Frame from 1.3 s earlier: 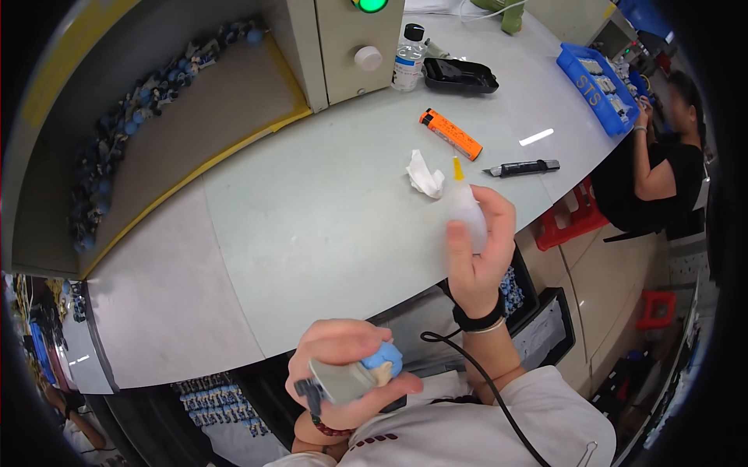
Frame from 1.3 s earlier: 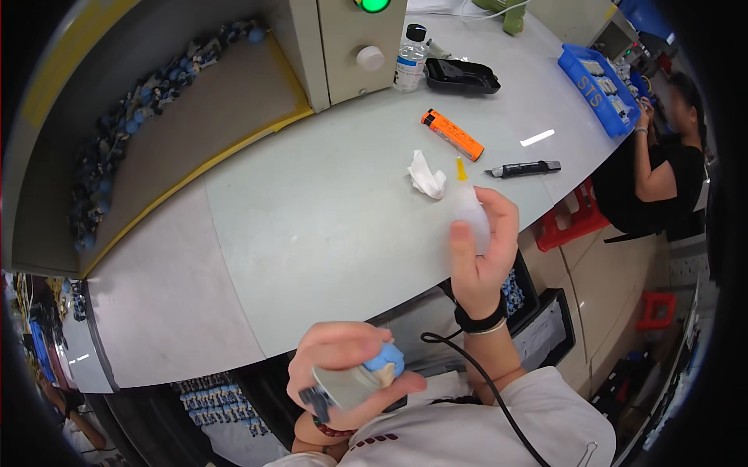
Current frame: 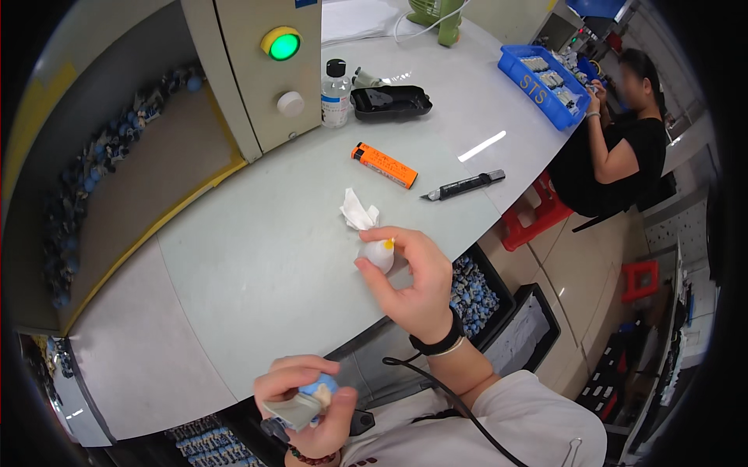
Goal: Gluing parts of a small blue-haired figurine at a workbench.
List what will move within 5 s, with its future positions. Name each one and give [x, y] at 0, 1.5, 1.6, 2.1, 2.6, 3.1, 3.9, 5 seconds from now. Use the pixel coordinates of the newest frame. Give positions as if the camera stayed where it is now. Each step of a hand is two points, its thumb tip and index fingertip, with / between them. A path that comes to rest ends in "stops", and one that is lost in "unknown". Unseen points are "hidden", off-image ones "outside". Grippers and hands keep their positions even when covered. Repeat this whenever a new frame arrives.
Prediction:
translucent glue bottle with yellow nozzle: [379, 253] [379, 256] [379, 256] [422, 214] [431, 191] [440, 207] [358, 262] [365, 269]
blue-haired caped figurine: [304, 405] [368, 406] [361, 403] [267, 430] outside outside hidden hidden
left hand: [370, 395]/[306, 370] [378, 417]/[344, 387] [368, 408]/[343, 372] [261, 443]/[260, 412] outside outside [130, 146]/[132, 139] [151, 245]/[157, 234]
right hand: [368, 262]/[381, 234] [374, 421]/[373, 392] [372, 419]/[375, 391] [406, 229]/[412, 215] [417, 203]/[420, 198] [430, 207]/[430, 195] [347, 266]/[361, 249] [355, 273]/[367, 254]

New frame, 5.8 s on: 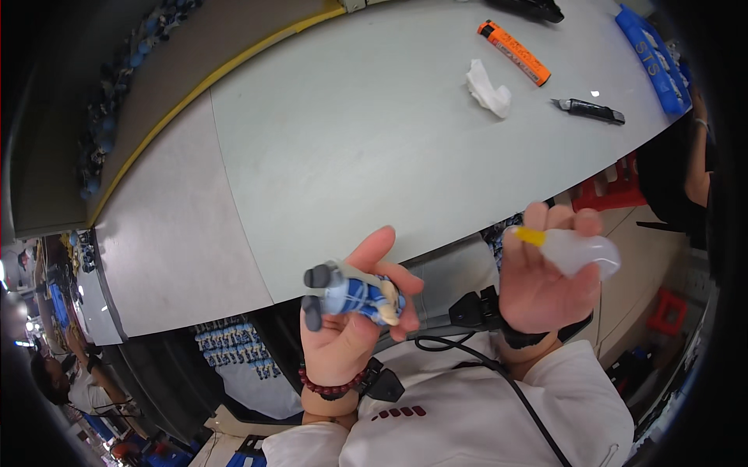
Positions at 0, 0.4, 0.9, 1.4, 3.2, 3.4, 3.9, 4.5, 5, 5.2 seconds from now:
translucent glue bottle with yellow nozzle: [575, 252] [564, 283] [528, 327] [520, 331] [591, 292] [597, 303] [594, 317] [554, 360] [537, 383] [533, 380]
blue-haired caped figurine: [356, 297] [360, 305] [365, 290] [372, 289] [339, 286] [335, 333] [336, 342] [395, 378] [400, 377] [405, 373]
left hand: [364, 330]/[381, 237] [365, 337]/[387, 269] [376, 338]/[382, 250] [378, 345]/[386, 258] [354, 327]/[374, 261] [373, 369]/[354, 273] [390, 376]/[341, 296] [408, 363]/[375, 347] [420, 344]/[374, 350] [411, 343]/[375, 352]
right hand: [607, 275]/[553, 213] [623, 331]/[551, 282] [560, 407]/[496, 317] [521, 404]/[475, 316] [646, 329]/[593, 275] [642, 333]/[595, 293] [637, 365]/[589, 309] [547, 423]/[534, 350] [519, 448]/[525, 371] [510, 449]/[519, 364]

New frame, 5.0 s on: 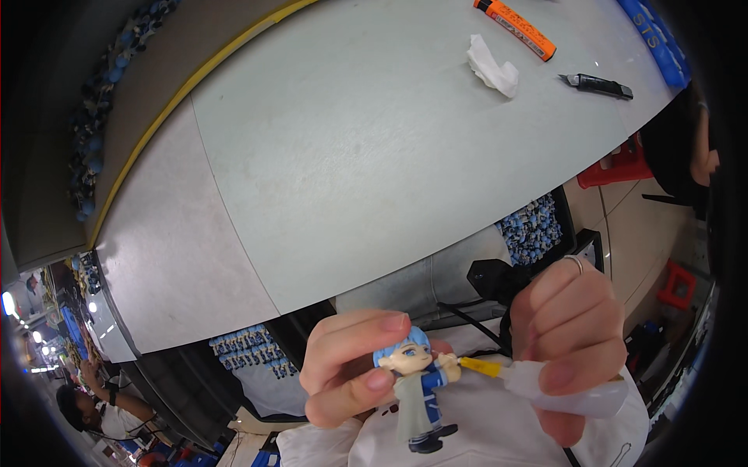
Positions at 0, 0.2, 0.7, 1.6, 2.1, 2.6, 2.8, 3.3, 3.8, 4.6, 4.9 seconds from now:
translucent glue bottle with yellow nozzle: [555, 388] [552, 384] [536, 395] [559, 394] [581, 151] [520, 122] stops
blue-haired caped figurine: [416, 385] [421, 382] [425, 382] [424, 378] [423, 387] [417, 386] [415, 387] [395, 401] [400, 400] stops
left hand: [434, 346]/[387, 364] [425, 347]/[388, 366] [428, 352]/[396, 377] [411, 351]/[392, 353] [441, 357]/[383, 369] [444, 357]/[373, 375] [448, 350]/[368, 374] [446, 373]/[366, 385] [448, 360]/[360, 378] [419, 379]/[357, 364] [437, 375]/[371, 380]
right hand: [537, 450]/[544, 377] [529, 452]/[537, 370] [513, 453]/[526, 372] [544, 456]/[554, 396] [579, 173]/[597, 111] [513, 137]/[539, 83] [523, 137]/[558, 81] [453, 337]/[448, 341] [446, 341]/[437, 357] [444, 348]/[438, 355] [442, 347]/[437, 351]

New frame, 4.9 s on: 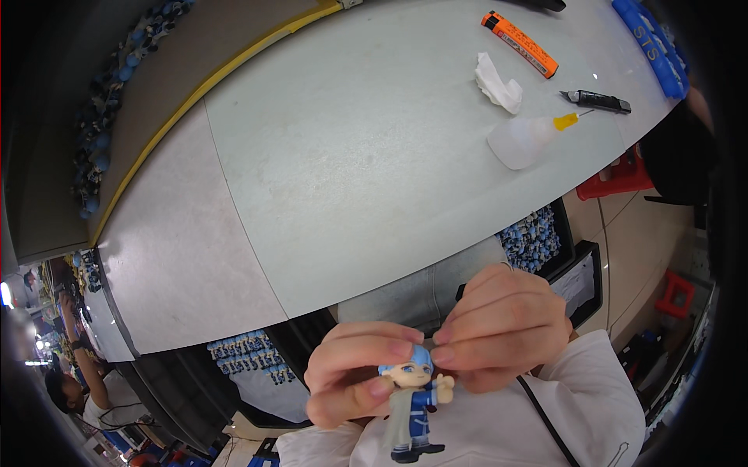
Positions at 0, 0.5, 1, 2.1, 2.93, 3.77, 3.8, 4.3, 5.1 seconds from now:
translucent glue bottle with yellow nozzle: [525, 141] [525, 141] [526, 134] [547, 352] [535, 368] [555, 169] [537, 162] [461, 146] [461, 146]
blue-haired caped figurine: [411, 398] [431, 381] [405, 375] [428, 372] [428, 374] [427, 380] [427, 379] [414, 399] [424, 402]
left hand: [444, 376]/[383, 380] [443, 368]/[384, 356] [413, 359]/[383, 332] [433, 345]/[384, 337] [431, 349]/[382, 339] [434, 358]/[379, 354] [443, 361]/[377, 354] [431, 369]/[373, 372] [405, 383]/[378, 374]
right hand: [449, 349]/[446, 352] [542, 272]/[574, 242] [507, 148]/[521, 114] [554, 408]/[527, 325] [530, 428]/[517, 341] [550, 196]/[571, 131] [529, 181]/[553, 118] [511, 169]/[541, 100] [512, 321]/[523, 325]

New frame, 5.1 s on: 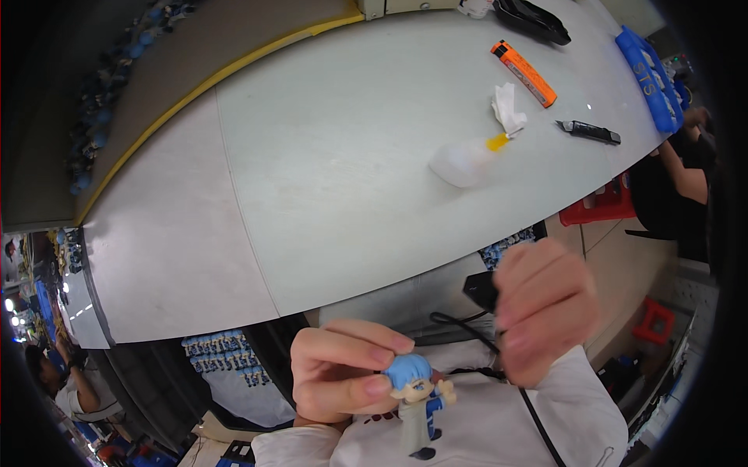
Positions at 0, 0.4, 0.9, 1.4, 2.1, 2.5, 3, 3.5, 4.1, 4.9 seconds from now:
left hand: [397, 386]/[374, 374] [399, 387]/[389, 378] [420, 368]/[399, 372] [422, 368]/[407, 366] [411, 370]/[402, 360] [412, 380]/[397, 360] [415, 372]/[395, 352] [407, 361]/[396, 352] [418, 358]/[403, 357] [419, 376]/[401, 352]
right hand: [505, 326]/[516, 328] [442, 377]/[447, 378] [442, 368]/[452, 370] [443, 360]/[457, 364] [449, 351]/[452, 355] [448, 351]/[453, 351] [450, 352]/[451, 350] [449, 351]/[449, 352] [452, 353]/[454, 352] [455, 357]/[460, 365]

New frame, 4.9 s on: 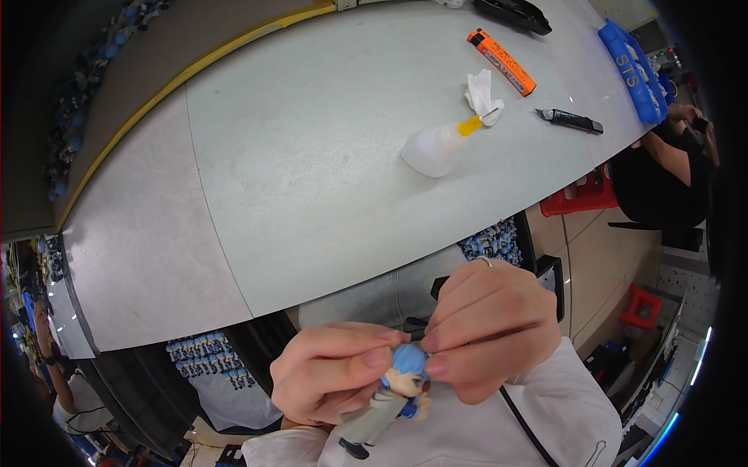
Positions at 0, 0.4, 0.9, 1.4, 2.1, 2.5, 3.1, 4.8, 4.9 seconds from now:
translucent glue bottle with yellow nozzle: [436, 148] [436, 148] [436, 148] [436, 148] [436, 148] [436, 148] [525, 176] [569, 347] [581, 250]
blue-haired caped figurine: [394, 397] [399, 395] [408, 395] [404, 396] [353, 377] [341, 377] [353, 340] [350, 296] [351, 299]
left hand: [399, 374]/[377, 350] [400, 358]/[389, 353] [404, 354]/[390, 360] [405, 352]/[387, 351] [410, 365]/[383, 315] [389, 433]/[360, 344] [359, 424]/[368, 309] [364, 349]/[364, 276] [357, 352]/[361, 272]

